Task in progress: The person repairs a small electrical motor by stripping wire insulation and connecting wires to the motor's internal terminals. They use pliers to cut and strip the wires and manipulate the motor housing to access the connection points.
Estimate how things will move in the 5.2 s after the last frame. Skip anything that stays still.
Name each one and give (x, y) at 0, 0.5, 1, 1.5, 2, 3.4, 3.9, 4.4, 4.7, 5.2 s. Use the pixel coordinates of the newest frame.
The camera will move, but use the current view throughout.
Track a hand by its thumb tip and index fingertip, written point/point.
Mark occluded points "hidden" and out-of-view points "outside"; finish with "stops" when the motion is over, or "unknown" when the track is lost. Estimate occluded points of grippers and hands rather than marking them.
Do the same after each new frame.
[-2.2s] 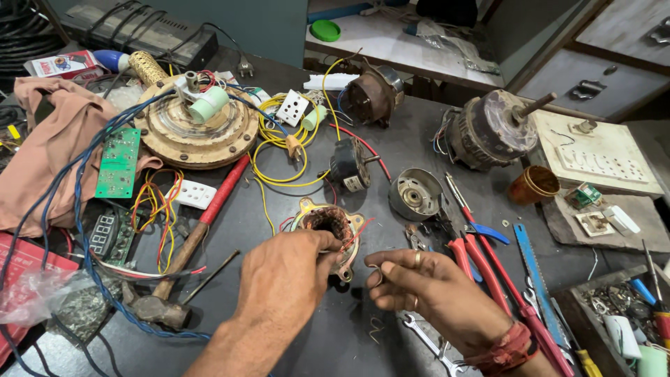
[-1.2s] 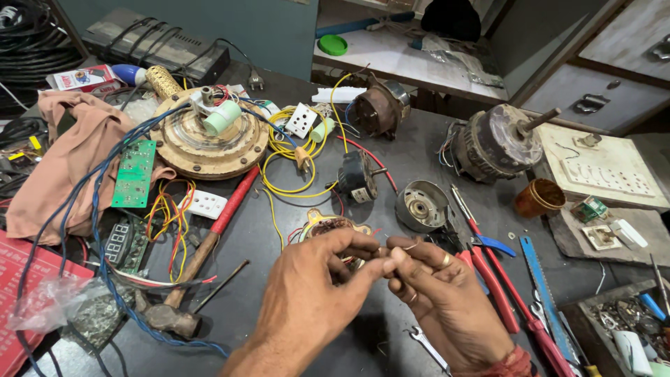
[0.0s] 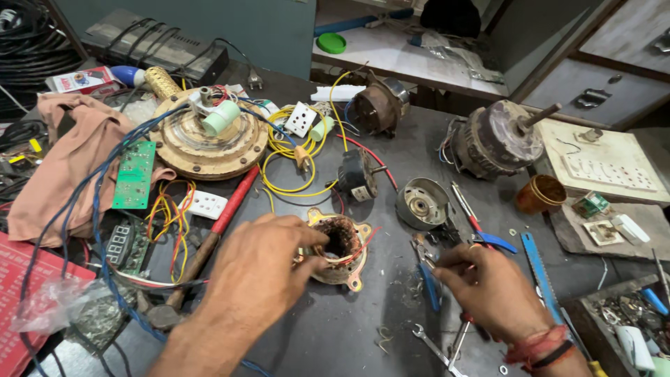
small curled wire scrap: (383, 340) (383, 340) (383, 340) (383, 340) (378, 341) (352, 275) (350, 300) (367, 264) (365, 263) (365, 277)
left hand: (323, 265)/(325, 238) (297, 226)/(290, 207) (310, 218)/(298, 193) (306, 223)/(298, 203) (313, 220)/(300, 202) (331, 236)/(337, 229) (327, 231)/(335, 222) (360, 261)/(361, 255) (347, 260)/(358, 249) (350, 263)/(361, 255)
right hand: (442, 277)/(445, 272) (472, 258)/(482, 256) (448, 328)/(452, 317) (458, 300)/(470, 301) (395, 356)/(384, 329) (366, 283)/(357, 285) (368, 313)/(351, 306) (370, 277)/(364, 265) (374, 279)/(364, 270) (378, 289)/(376, 292)

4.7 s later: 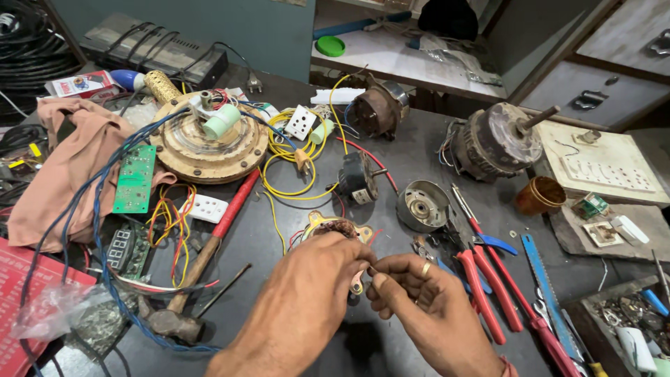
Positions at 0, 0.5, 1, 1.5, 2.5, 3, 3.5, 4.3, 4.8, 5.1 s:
small curled wire scrap: (372, 269) (373, 281) hidden hidden (380, 267) (394, 272) hidden hidden hidden hidden
left hand: (353, 266)/(364, 254) (356, 269)/(367, 260) (266, 195)/(258, 183) (267, 195)/(262, 166) (374, 278)/(373, 272) (391, 290)/(387, 287) (390, 342)/(396, 338) (362, 261)/(358, 255) (367, 261)/(361, 258) (362, 259)/(357, 256)
right hand: (380, 284)/(370, 275) (384, 294)/(382, 297) (430, 291)/(434, 284) (403, 291)/(410, 284) (392, 284)/(389, 268) (404, 274)/(401, 258) (483, 225)/(481, 219) (381, 277)/(378, 262) (361, 283)/(368, 278) (362, 287)/(363, 280)

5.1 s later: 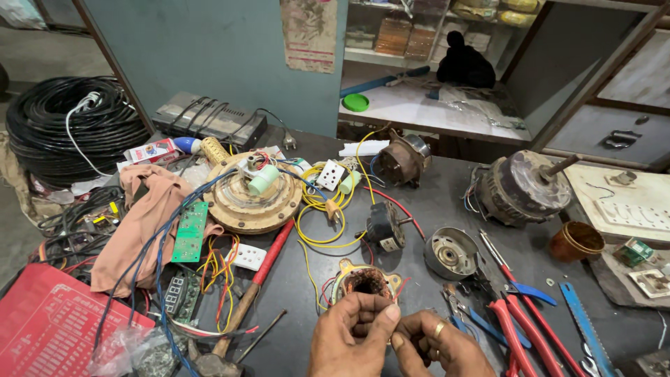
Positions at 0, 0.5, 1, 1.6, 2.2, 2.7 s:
left hand: (393, 311)/(389, 307) (378, 291)/(378, 286) (367, 283)/(362, 272) (374, 316)/(362, 306) (371, 306)/(364, 285) (368, 311)/(367, 298)
right hand: (395, 340)/(395, 333) (416, 355)/(413, 349) (468, 308)/(477, 310) (426, 356)/(420, 339) (471, 333)/(453, 299) (485, 299)/(487, 288)

